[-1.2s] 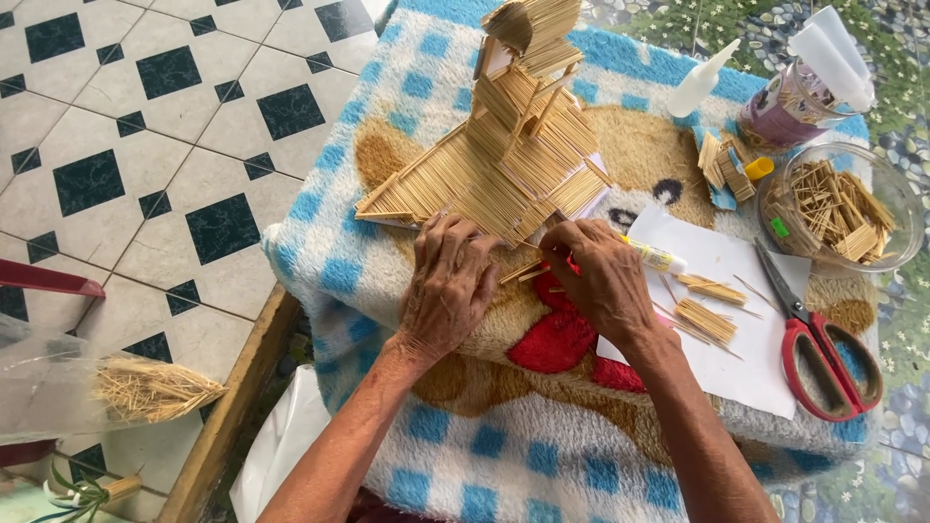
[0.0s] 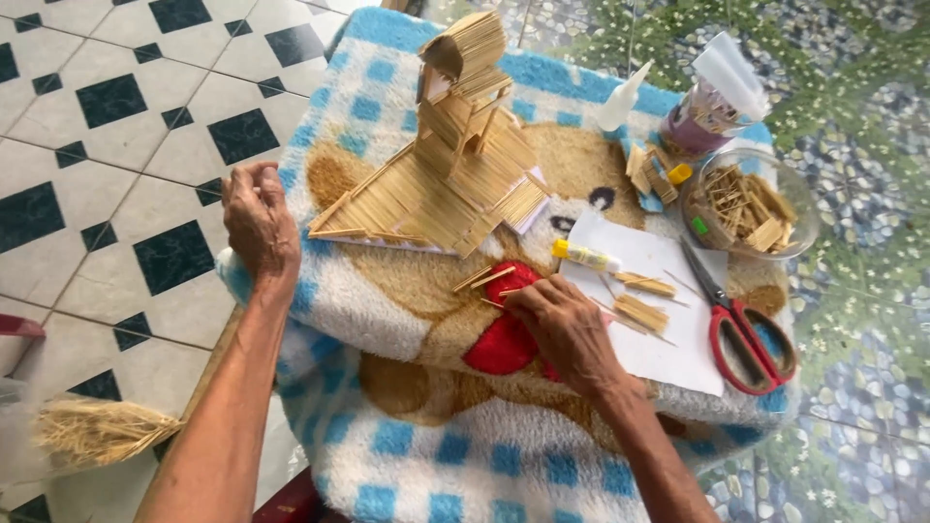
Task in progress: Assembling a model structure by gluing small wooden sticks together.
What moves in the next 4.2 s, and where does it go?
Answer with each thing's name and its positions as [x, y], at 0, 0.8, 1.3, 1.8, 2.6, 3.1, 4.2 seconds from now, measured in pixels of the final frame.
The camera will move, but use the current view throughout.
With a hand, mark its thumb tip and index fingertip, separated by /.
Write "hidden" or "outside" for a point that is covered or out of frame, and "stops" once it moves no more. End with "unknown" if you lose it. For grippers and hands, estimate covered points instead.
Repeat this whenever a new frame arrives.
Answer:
yellow and white glue tube: [586, 257] [569, 243] [448, 217] [436, 221] [434, 223] [441, 220] [428, 221]
right hand: [513, 310]/[510, 310] [560, 252]/[562, 235] [446, 229]/[458, 200] [436, 231]/[444, 206] [435, 233]/[440, 206] [441, 230]/[449, 203] [427, 233]/[437, 204]

